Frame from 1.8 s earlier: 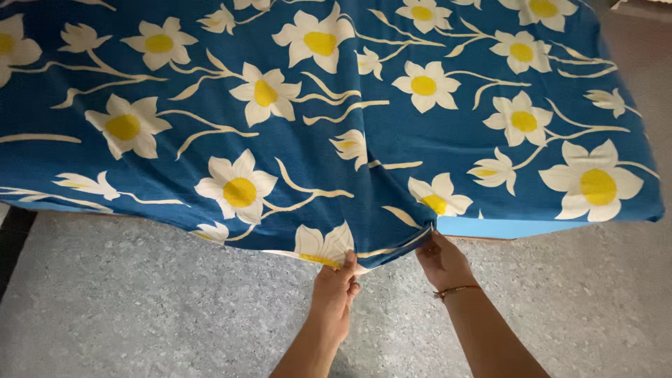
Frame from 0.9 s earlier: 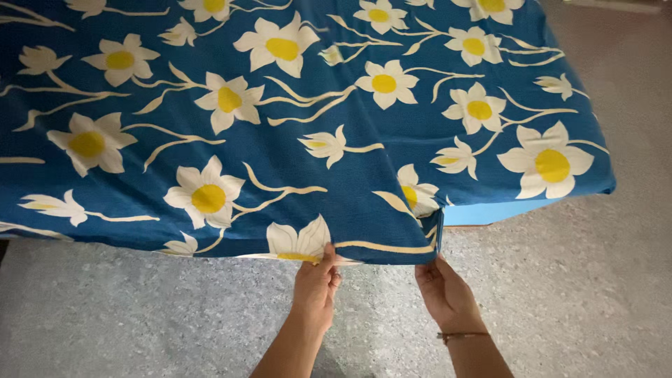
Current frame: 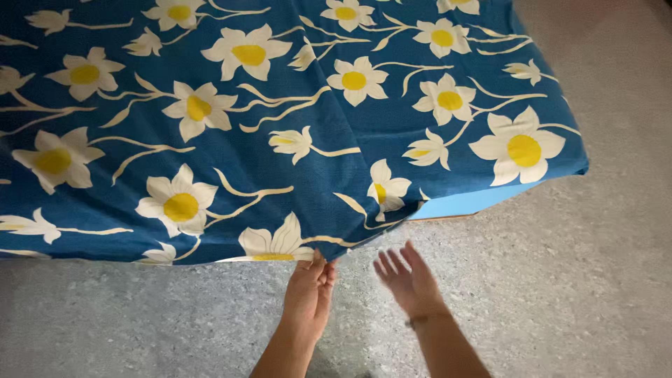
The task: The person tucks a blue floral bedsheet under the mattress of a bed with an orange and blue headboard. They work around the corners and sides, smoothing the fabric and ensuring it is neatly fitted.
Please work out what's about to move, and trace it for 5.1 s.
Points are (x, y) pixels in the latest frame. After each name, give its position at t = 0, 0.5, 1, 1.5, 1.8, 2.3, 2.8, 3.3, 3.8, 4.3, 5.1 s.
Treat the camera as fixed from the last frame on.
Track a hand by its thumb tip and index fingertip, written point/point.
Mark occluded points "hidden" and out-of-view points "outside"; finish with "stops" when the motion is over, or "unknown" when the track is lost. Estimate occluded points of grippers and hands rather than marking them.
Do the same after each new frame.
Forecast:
blue floral bedsheet: (278, 124) (291, 123) (289, 117) (296, 117) (298, 121) (303, 119) (309, 113) (323, 113) (330, 111) (320, 109) (329, 102)
left hand: (317, 250)/(324, 244) (320, 254)/(325, 250) (388, 237)/(385, 236) (382, 235)/(378, 230) (390, 238)/(384, 235) (386, 238)/(379, 236) (391, 228)/(387, 233) (442, 228)/(433, 231) (460, 229)/(440, 212) (459, 224)/(433, 211) (450, 221)/(425, 215)
right hand: (406, 245)/(400, 247) (398, 221)/(389, 218) (411, 229)/(402, 226) (407, 225)/(399, 226) (416, 205)/(408, 205) (430, 214)/(423, 211) (465, 227)/(458, 228) (471, 236)/(468, 236) (471, 241)/(457, 238) (465, 193)/(454, 191) (515, 217)/(504, 211)

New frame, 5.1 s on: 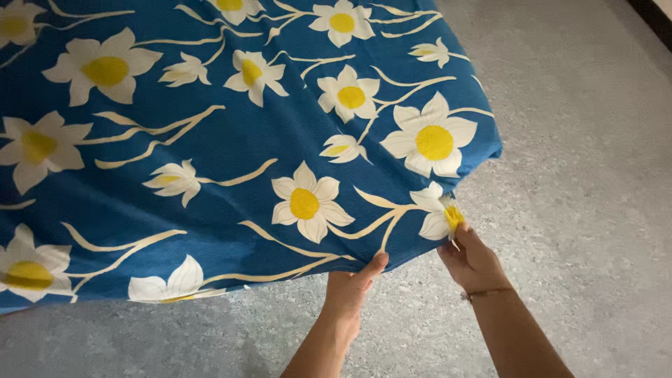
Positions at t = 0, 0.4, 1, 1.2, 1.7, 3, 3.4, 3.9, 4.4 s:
blue floral bedsheet: (229, 142) (223, 144) (220, 140) (221, 138) (223, 134) (239, 134) (237, 132) (247, 127) (253, 125)
left hand: (387, 258)/(365, 247) (383, 259)/(382, 258) (398, 242)/(389, 229) (397, 247)/(386, 229) (397, 255)/(389, 246) (400, 231)/(393, 221) (385, 234)/(380, 226) (373, 229)/(371, 225) (373, 229)/(368, 229)
right hand: (463, 224)/(452, 217) (449, 242)/(443, 231) (418, 249)/(401, 243) (427, 227)/(397, 222) (443, 206)/(428, 197) (446, 210)/(426, 200) (439, 204)/(424, 193) (454, 198)/(463, 180) (462, 208)/(478, 189)

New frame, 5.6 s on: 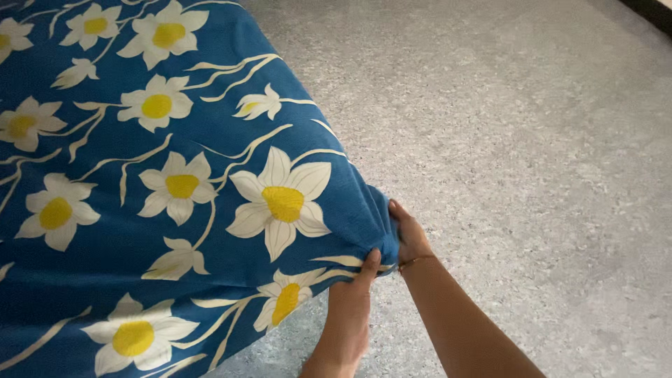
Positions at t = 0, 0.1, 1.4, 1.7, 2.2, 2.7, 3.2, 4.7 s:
blue floral bedsheet: (168, 200) (168, 200) (132, 225) (135, 226) (126, 218) (119, 215) (128, 204) (112, 207)
left hand: (376, 254)/(356, 242) (375, 258)/(358, 244) (394, 276)/(360, 226) (378, 242)/(360, 234) (334, 262)/(325, 252) (333, 272)/(327, 261) (337, 261)/(329, 247) (311, 187)/(293, 182)
right hand: (389, 202)/(373, 199) (392, 201)/(381, 194) (401, 214)/(395, 202) (384, 219)/(377, 202) (344, 211)/(319, 233) (304, 197)/(292, 214) (317, 155)/(305, 164) (331, 211)/(329, 219)

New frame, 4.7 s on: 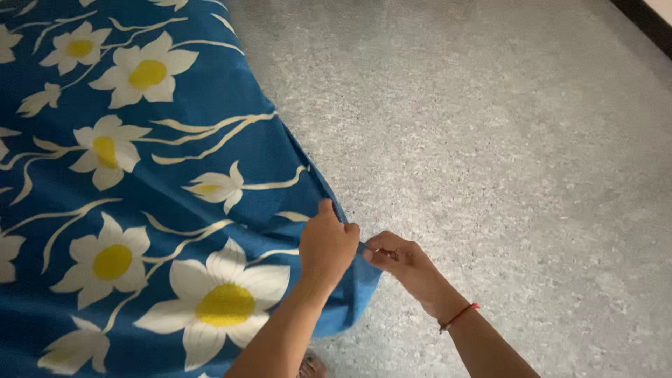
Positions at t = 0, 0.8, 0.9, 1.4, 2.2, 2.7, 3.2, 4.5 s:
blue floral bedsheet: (160, 208) (122, 231) (104, 243) (63, 280) (27, 281) (27, 281) (62, 270) (67, 244)
left hand: (351, 220)/(333, 210) (385, 302)/(371, 288) (381, 308)/(366, 295) (358, 315)/(343, 301) (261, 205)/(233, 216) (256, 219)/(249, 228) (325, 256)/(313, 256) (258, 194)/(256, 201)
right hand: (368, 250)/(363, 256) (315, 211)/(315, 215) (307, 208)/(308, 212) (300, 195)/(300, 207) (267, 224)/(271, 232) (266, 194)/(261, 203) (254, 192)/(256, 196) (285, 200)/(289, 204)

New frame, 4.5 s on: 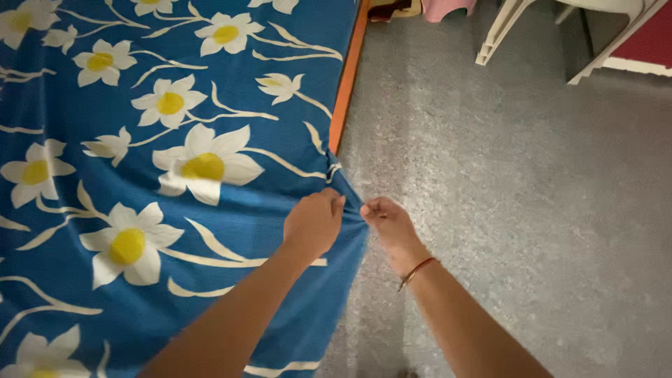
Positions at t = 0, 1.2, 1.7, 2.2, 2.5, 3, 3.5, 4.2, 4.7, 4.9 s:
blue floral bedsheet: (173, 187) (165, 199) (186, 219) (182, 214) (176, 211) (166, 203) (202, 193) (235, 159) (204, 167) (199, 165)
left hand: (342, 198)/(335, 202) (344, 203)/(339, 208) (384, 253)/(377, 258) (401, 304)/(390, 301) (396, 318)/(389, 315) (349, 258)/(339, 257) (373, 183)/(371, 185) (388, 192)/(374, 183) (368, 195)/(366, 196) (368, 196)/(359, 198)
right hand: (361, 209)/(362, 213) (364, 206)/(355, 206) (363, 192)/(354, 192) (356, 191)/(357, 201) (354, 206)/(358, 199) (371, 196)/(366, 203) (394, 191)/(393, 208) (393, 181)/(379, 187) (350, 142)/(335, 149) (353, 137)/(342, 141)

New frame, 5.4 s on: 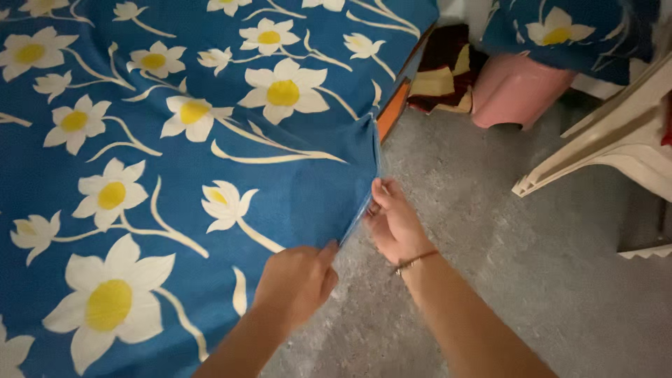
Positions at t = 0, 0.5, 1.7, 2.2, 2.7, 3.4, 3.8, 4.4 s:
blue floral bedsheet: (189, 176) (220, 143) (215, 145) (233, 148) (230, 153) (233, 145) (243, 139) (231, 151)
left hand: (331, 271)/(331, 249) (355, 294)/(349, 284) (388, 184)/(376, 184) (384, 193)/(370, 187) (387, 204)/(380, 204) (371, 244)/(364, 239) (358, 256)/(350, 252) (379, 201)/(364, 184)
right hand: (375, 181)/(377, 188) (384, 175)/(373, 177) (378, 197)/(369, 192) (383, 195)/(385, 200) (388, 164)/(373, 164) (406, 152)/(392, 153) (406, 165)/(393, 167) (386, 181)/(391, 186)

